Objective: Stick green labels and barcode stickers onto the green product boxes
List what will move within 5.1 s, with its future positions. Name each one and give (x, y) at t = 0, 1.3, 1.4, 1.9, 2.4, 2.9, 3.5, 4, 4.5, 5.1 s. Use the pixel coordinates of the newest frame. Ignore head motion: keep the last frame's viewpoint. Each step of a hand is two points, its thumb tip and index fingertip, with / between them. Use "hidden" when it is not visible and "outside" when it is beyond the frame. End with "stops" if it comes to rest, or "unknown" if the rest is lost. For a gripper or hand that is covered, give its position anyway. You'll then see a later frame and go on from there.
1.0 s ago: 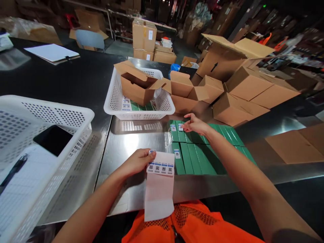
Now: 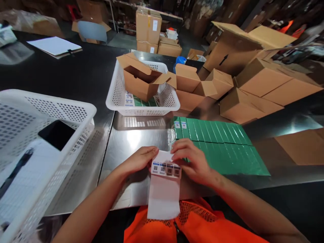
small barcode sticker: (177, 171) (181, 168) (179, 170) (179, 167) (181, 156) (200, 171) (198, 151) stops
small barcode sticker: hidden hidden hidden hidden hidden (176, 167) (175, 165) (176, 165) (200, 124) (192, 125)
small barcode sticker: hidden hidden hidden hidden hidden (170, 165) (169, 164) (170, 163) (168, 162) (167, 159)
left hand: (162, 148)/(158, 159) (163, 147)/(158, 160) (162, 148)/(157, 160) (162, 144)/(156, 158) (166, 155)/(159, 159) (170, 161)/(160, 166) (169, 159)/(160, 164) (170, 159)/(161, 164) (168, 157)/(159, 163) (167, 156)/(158, 161)
right hand: (176, 155)/(173, 157) (180, 171)/(182, 154) (177, 172)/(176, 157) (176, 172)/(174, 155) (178, 156)/(182, 154) (205, 169)/(203, 168) (198, 150)/(201, 138) (183, 158)/(183, 151) (197, 122)/(201, 119) (190, 126)/(197, 117)

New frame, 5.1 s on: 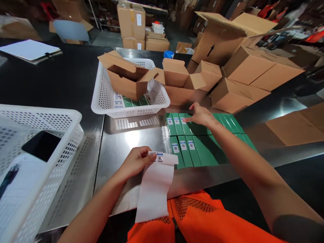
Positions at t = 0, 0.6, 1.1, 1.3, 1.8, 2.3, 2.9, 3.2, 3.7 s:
white barcode sticker sheet: (155, 186) (164, 187) (161, 188) (161, 189) (159, 189) (148, 190) (145, 190) stops
small barcode sticker: (160, 158) (161, 158) (192, 119) (192, 119) (188, 120) stops
small barcode sticker: hidden hidden hidden hidden hidden (158, 158) (206, 125) (201, 143) (198, 145)
left hand: (159, 155)/(152, 161) (161, 156)/(154, 163) (162, 158)/(151, 166) (161, 159)/(152, 166) (161, 157)/(152, 165) (160, 157)/(148, 167) (158, 165)/(147, 168) (157, 164)/(147, 168) (160, 163)/(146, 166)
right hand: (181, 121)/(187, 112) (165, 157)/(162, 155) (191, 119)/(191, 117) (189, 115)/(191, 109) (187, 120)/(194, 110) (158, 165)/(156, 155) (205, 124)/(208, 126) (200, 142)/(200, 139) (197, 144)/(200, 135)

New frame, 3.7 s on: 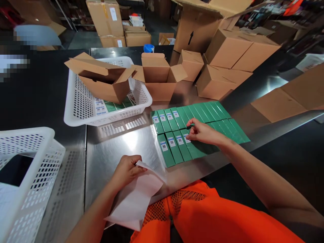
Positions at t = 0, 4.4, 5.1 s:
pinkish barcode sticker sheet: hidden (143, 155) (135, 162)
left hand: (148, 165)/(136, 170) (146, 171)/(136, 175) (131, 159)/(138, 151)
right hand: (186, 137)/(188, 128) (189, 165)/(185, 148) (116, 104)/(107, 112)

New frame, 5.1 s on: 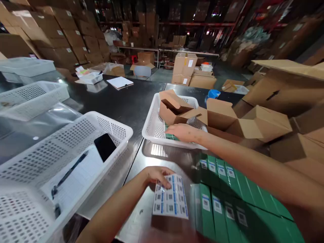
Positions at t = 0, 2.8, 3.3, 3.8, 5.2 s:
pinkish barcode sticker sheet: (171, 197) (171, 187) (170, 187) (170, 180) outside
white perforated plastic basket: (173, 124) hidden hidden hidden (189, 123)
small open cardboard box: (176, 111) hidden hidden (185, 112) (185, 112)
left hand: (170, 191)/(176, 187) (168, 178)/(174, 176) (169, 180)/(174, 176) (168, 173)/(169, 165) outside

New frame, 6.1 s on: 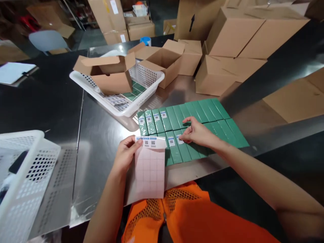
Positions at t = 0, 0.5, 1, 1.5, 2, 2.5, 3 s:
small barcode sticker: (153, 142) (154, 144) (171, 112) (170, 115) (167, 118) stops
small barcode sticker: (146, 142) (144, 144) (141, 144) (138, 145) (136, 146) (176, 111) (175, 112)
right hand: (179, 137)/(182, 124) (162, 142)/(161, 139) (172, 110)/(177, 103) (171, 113)/(174, 103) (152, 143)/(151, 144) (178, 108)/(181, 100) (177, 112)/(181, 101)

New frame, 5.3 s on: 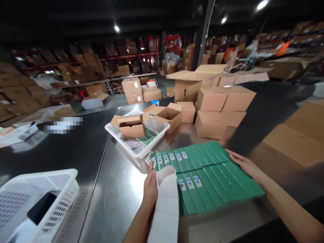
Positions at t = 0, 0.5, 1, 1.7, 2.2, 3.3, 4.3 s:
pinkish barcode sticker sheet: (166, 204) (151, 193) (152, 223) (158, 222) (157, 220) (155, 224) (155, 224)
batch of green product boxes: (200, 172) (191, 180) (188, 178) stops
small barcode sticker: hidden hidden hidden (166, 197) (164, 192) (190, 186) (187, 187)
small barcode sticker: hidden hidden hidden (160, 198) (159, 195) (161, 199) (181, 158)
left hand: (155, 168)/(153, 162) (144, 173)/(144, 166) unknown
right hand: (226, 154)/(221, 152) (224, 162)/(216, 158) (166, 200)/(163, 184) (171, 196)/(163, 190) (172, 190)/(173, 192) (188, 187)/(190, 172) (180, 158)/(181, 149)

